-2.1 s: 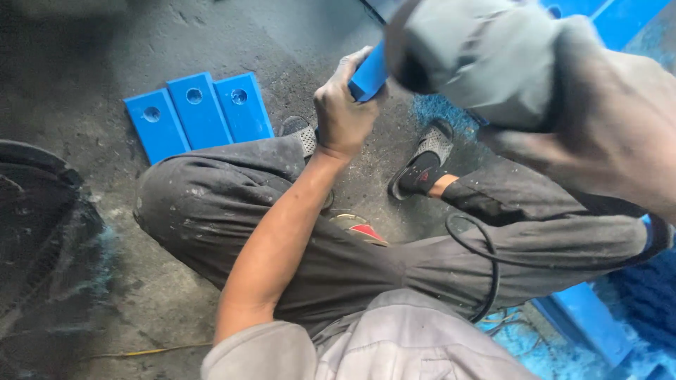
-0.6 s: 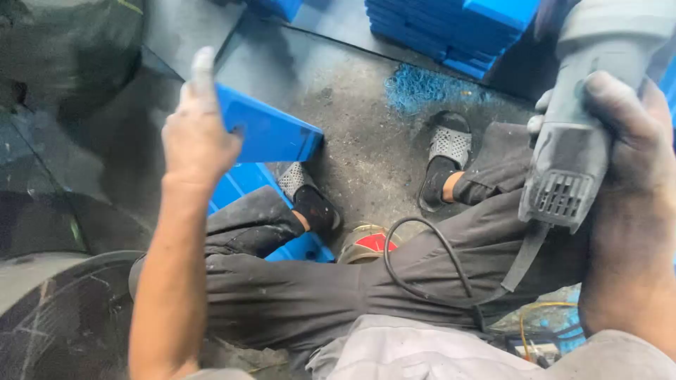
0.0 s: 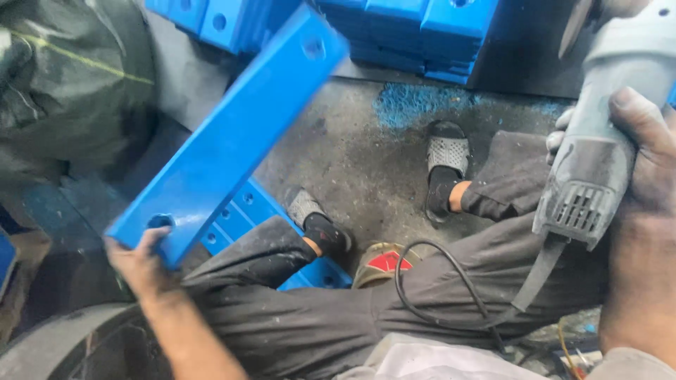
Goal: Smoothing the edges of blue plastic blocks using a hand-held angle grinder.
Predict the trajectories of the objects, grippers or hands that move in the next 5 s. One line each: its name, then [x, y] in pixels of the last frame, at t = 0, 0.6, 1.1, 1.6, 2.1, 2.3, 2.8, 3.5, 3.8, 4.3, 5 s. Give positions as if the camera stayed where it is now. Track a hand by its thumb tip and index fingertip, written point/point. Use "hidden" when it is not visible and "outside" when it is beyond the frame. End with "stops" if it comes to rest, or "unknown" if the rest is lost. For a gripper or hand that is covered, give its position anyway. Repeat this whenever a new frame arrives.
grey angle grinder: [604, 116] [608, 77] [587, 73] [533, 86] [463, 141] [459, 147] [452, 160] [439, 190] [441, 204] [419, 204] [359, 208]
blue plastic block with two holes: [232, 137] outside outside outside stops
blue plastic block with two holes: [264, 213] [264, 213] [264, 213] [264, 213] [264, 213] [264, 213] [264, 213] [264, 213] [260, 252] [246, 252] [301, 201]
left hand: [172, 223]/[144, 208] [327, 36]/[309, 33] outside/[322, 9] [153, 136]/[142, 129] [290, 334]/[283, 334] [311, 317]/[292, 336] [349, 325]/[344, 341] [293, 326]/[294, 325] [286, 344]/[289, 335] [274, 366]/[282, 346] [263, 279]/[258, 263]
right hand: [622, 101]/[596, 99] [606, 73]/[584, 68] [580, 72]/[568, 67] [529, 90]/[513, 84] [461, 144]/[466, 139] unknown

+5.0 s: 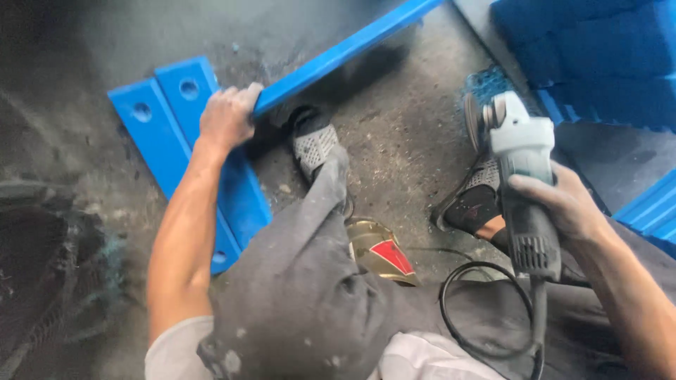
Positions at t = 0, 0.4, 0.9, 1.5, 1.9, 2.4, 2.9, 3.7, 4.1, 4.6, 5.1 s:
grey angle grinder: [525, 179] [441, 80] [295, 134] [490, 63] [497, 86] [553, 192] [650, 227] [615, 292] [642, 283] [608, 278] [673, 288]
blue plastic block with two holes: [338, 55] [357, 75] [382, 74] [367, 87] [349, 93] [388, 14] [404, 88] [433, 122] [445, 124] [441, 134] [450, 128]
left hand: [247, 120]/[259, 95] [253, 121]/[224, 110] [272, 125]/[251, 118] [279, 132]/[250, 125] [263, 139]/[237, 137] [354, 53]/[343, 6] [479, 125]/[479, 91] [485, 212]/[495, 184] [488, 219]/[496, 183] [489, 226]/[486, 209] [481, 227]/[495, 192]
right hand: [514, 185]/[510, 175] [423, 114]/[456, 81] [312, 162]/[311, 117] [466, 92]/[504, 53] [472, 101]/[509, 77] [530, 205]/[544, 178] [631, 243]/[647, 201] [583, 356]/outside [601, 341]/outside [576, 345]/outside [605, 348]/outside

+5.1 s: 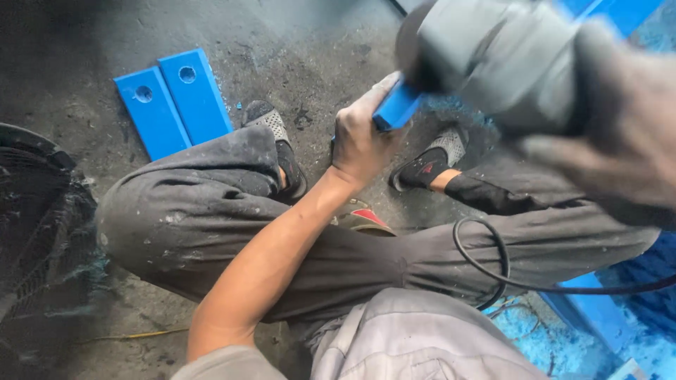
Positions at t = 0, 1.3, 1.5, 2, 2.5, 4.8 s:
grey angle grinder: [518, 69] [564, 61] [522, 87] [601, 121] [576, 140] hidden
blue plastic block with two holes: [395, 108] [415, 89] [399, 106] [433, 76] [394, 75] [454, 124]
left hand: [402, 117]/[396, 75] [402, 111]/[397, 75] [409, 113]/[399, 77] [412, 110]/[391, 70] [383, 121]/[366, 102] [417, 148]/[410, 119]
right hand: [506, 151]/[549, 63] [542, 137]/[571, 55] [528, 163]/[565, 68] [577, 136]/[592, 79] [573, 154]/[565, 121] unknown

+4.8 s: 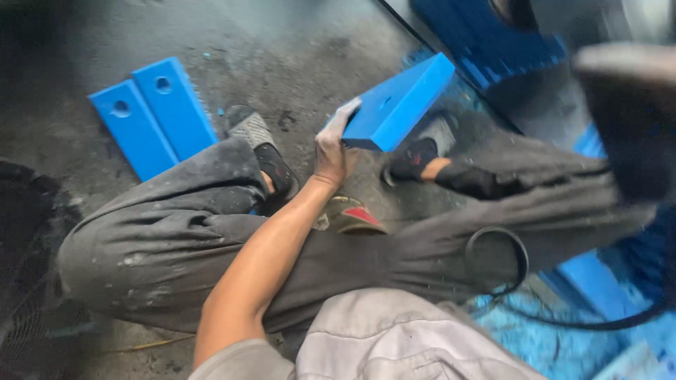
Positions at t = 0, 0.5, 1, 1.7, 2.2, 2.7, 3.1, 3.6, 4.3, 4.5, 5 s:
grey angle grinder: hidden [494, 127] [471, 126] [436, 81] [369, 84] [334, 114] [271, 139] [270, 142] [309, 115] [279, 134] [328, 87]
blue plastic block with two holes: [399, 103] [284, 21] [263, 66] [262, 64] [270, 89] [278, 113] [287, 103] [289, 103] [274, 115] [290, 96] [275, 103]
left hand: [369, 132]/[357, 101] [272, 53]/[267, 27] [257, 77]/[257, 60] [185, 167]/[150, 140] unknown

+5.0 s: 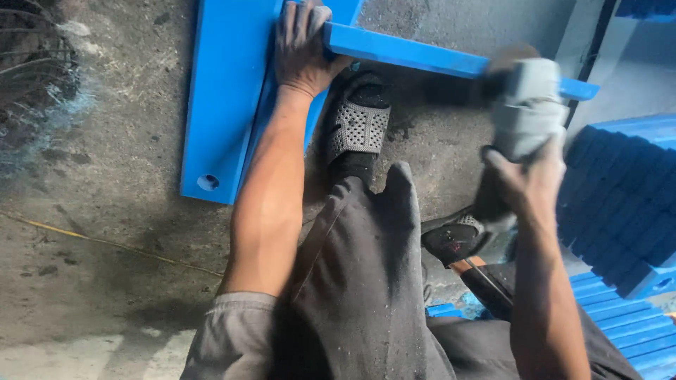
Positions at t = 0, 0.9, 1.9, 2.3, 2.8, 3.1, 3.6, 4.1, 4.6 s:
grey angle grinder: [523, 127] [417, 96] [401, 99] [390, 92] [489, 126] [487, 119] [508, 111] [481, 97] [564, 132]
blue plastic block with two holes: [454, 61] [462, 62] [455, 66] [455, 66] [444, 59] [453, 51] [476, 37] [486, 36] [506, 41]
left hand: [358, 51]/[325, 10] [361, 56]/[330, 12] [358, 57]/[329, 10] [354, 62]/[327, 10] [354, 57]/[322, 18] [352, 53]/[323, 16] [352, 43]/[319, 18] [351, 29]/[316, 12] [347, 30]/[312, 8]
right hand: [490, 154]/[533, 127] [395, 138]/[443, 96] [383, 147]/[430, 98] [374, 143]/[423, 92] [460, 149]/[504, 125] [455, 141]/[497, 122] [477, 133]/[523, 117] [448, 132]/[493, 120] [546, 129]/[588, 126]

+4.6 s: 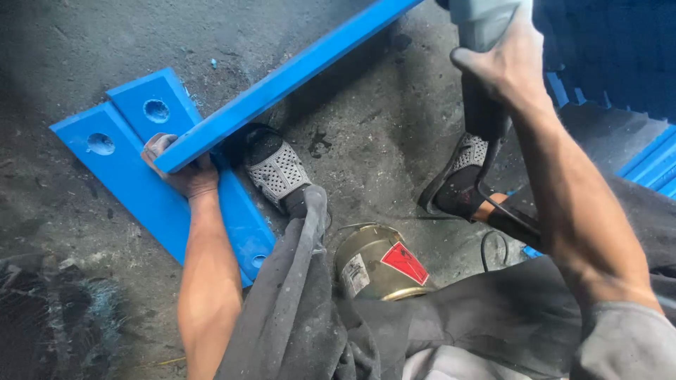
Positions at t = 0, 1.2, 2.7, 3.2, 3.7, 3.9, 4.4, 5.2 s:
grey angle grinder: [486, 37] [468, 90] [415, 58] [265, 125] [447, 53] [341, 97] [349, 87] [309, 107]
blue plastic block with two holes: [296, 72] [287, 56] [246, 71] [265, 64] [269, 71] [252, 80] [264, 77] [247, 125]
left hand: [206, 138]/[176, 141] [199, 131]/[157, 119] [169, 137]/[145, 132] [181, 133]/[150, 132] [180, 136]/[151, 135] [181, 141]/[152, 141] [186, 138]/[158, 138] [185, 149]/[162, 141]
right hand: [461, 52]/[511, 8] [442, 109]/[484, 79] [389, 84]/[440, 43] [273, 167]/[290, 119] [427, 75]/[473, 39] [331, 137]/[358, 94] [341, 125]/[373, 83] [309, 138]/[303, 95]

